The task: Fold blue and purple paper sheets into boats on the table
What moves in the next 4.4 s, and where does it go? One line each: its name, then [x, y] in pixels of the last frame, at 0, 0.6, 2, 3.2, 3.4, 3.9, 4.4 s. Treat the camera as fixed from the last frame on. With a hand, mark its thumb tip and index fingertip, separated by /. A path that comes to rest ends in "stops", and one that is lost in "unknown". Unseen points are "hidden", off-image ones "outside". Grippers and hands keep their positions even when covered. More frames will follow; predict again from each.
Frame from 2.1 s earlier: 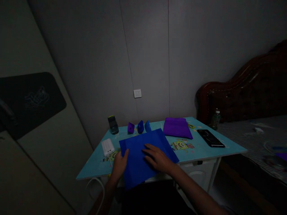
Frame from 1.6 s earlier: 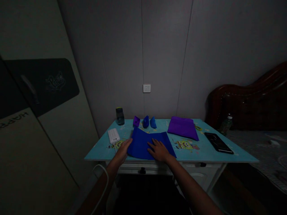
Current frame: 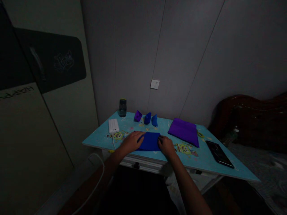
blue paper sheet: [148, 142] [151, 141] [155, 130] [144, 134] [145, 134] [153, 143] [155, 144]
left hand: [143, 137]/[145, 133] [148, 147]/[152, 143] [139, 133]/[143, 130] [141, 140]/[144, 137] [140, 140]/[144, 139] [145, 145]/[146, 141] [147, 143]/[150, 140]
right hand: [157, 140]/[157, 137] [161, 137]/[161, 133] [162, 134]/[158, 131] [155, 140]/[154, 139] [154, 140]/[150, 138] [151, 157]/[147, 153] [156, 134]/[156, 132]

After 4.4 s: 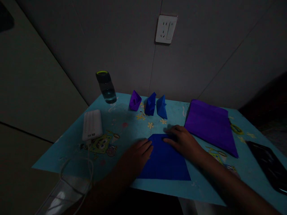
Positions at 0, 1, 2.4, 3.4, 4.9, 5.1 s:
blue paper sheet: [164, 159] [155, 163] [153, 161] [155, 178] [152, 160] [152, 160]
left hand: [150, 156]/[154, 149] [145, 156]/[155, 151] [138, 161]/[146, 155] [129, 187]/[144, 181] [133, 170]/[136, 170] [136, 173]/[140, 170]
right hand: [165, 139]/[165, 133] [162, 155]/[156, 152] [167, 160]/[164, 158] [178, 196]/[166, 183] [178, 174]/[172, 173] [175, 174]/[167, 168]

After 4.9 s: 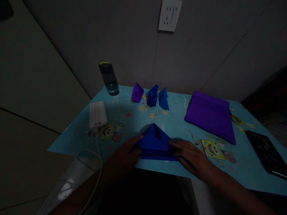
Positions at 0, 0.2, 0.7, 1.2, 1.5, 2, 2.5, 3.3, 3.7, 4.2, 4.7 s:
left hand: [137, 154]/[140, 154] [140, 156]/[144, 154] [137, 158]/[141, 154] [136, 154]/[138, 150] [136, 148]/[136, 151] [137, 142]/[136, 145] [136, 141]/[136, 143] [136, 141]/[143, 138] [135, 154]/[148, 148] [133, 149]/[144, 143] [134, 151]/[141, 148]
right hand: [178, 157]/[173, 156] [176, 157]/[169, 152] [161, 159]/[153, 144] [159, 154]/[151, 144] [157, 149]/[151, 143] [157, 146]/[153, 138] [157, 146]/[153, 137] [152, 146]/[153, 136] [152, 145]/[154, 137] [152, 147]/[154, 137] [147, 146]/[155, 135]

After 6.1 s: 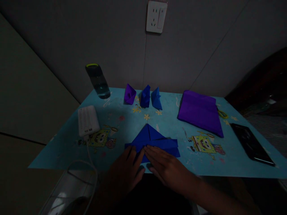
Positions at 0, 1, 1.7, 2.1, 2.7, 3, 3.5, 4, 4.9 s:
blue paper sheet: [150, 145] [150, 147] [150, 162] [150, 151] stops
left hand: [140, 165]/[143, 150] [138, 168]/[141, 152] [127, 172]/[133, 161] [124, 160]/[132, 155] [129, 168]/[134, 161] [130, 168]/[135, 162] [128, 167]/[134, 162] [130, 157]/[133, 160] [127, 155]/[134, 150]
right hand: [151, 167]/[143, 154] [174, 172]/[165, 152] [176, 173]/[168, 165] [171, 157]/[165, 154] [175, 160]/[166, 156] [176, 160]/[169, 155] [156, 161]/[149, 148] [156, 151]/[150, 147] [173, 156]/[164, 153]

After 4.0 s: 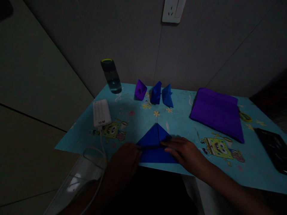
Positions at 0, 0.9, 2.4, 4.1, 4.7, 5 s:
blue paper sheet: [156, 146] [158, 148] [169, 127] [175, 134] [174, 138] [174, 140]
left hand: [139, 152]/[142, 154] [136, 149]/[143, 145] [142, 128]/[150, 128] unknown
right hand: [165, 149]/[159, 144] [183, 156]/[174, 151] [189, 119]/[186, 120] [181, 111]/[177, 112] [176, 113]/[173, 116] [176, 113]/[172, 115]

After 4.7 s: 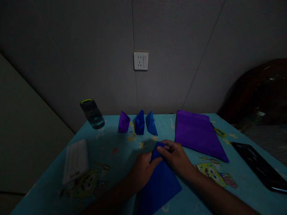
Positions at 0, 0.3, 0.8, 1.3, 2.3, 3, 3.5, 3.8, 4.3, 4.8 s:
blue paper sheet: [161, 179] [161, 182] [161, 186] [160, 183] [164, 190] [173, 165] [166, 161] [164, 165] [162, 163] [159, 163]
left hand: [162, 157]/[165, 157] [163, 159]/[166, 160] [163, 158]/[165, 164] [160, 153]/[165, 159] [163, 162]/[162, 173] [166, 165]/[166, 169] [162, 158]/[161, 167] [161, 155]/[162, 163] [157, 154]/[160, 160] [156, 152]/[157, 160]
right hand: [157, 149]/[156, 150] [156, 148]/[154, 148] [155, 149]/[154, 148] [152, 155]/[152, 139] [156, 149]/[157, 155] [173, 129]/[171, 135] [169, 134]/[169, 129] [167, 138]/[173, 132] [167, 141]/[164, 136] [164, 142]/[165, 135]

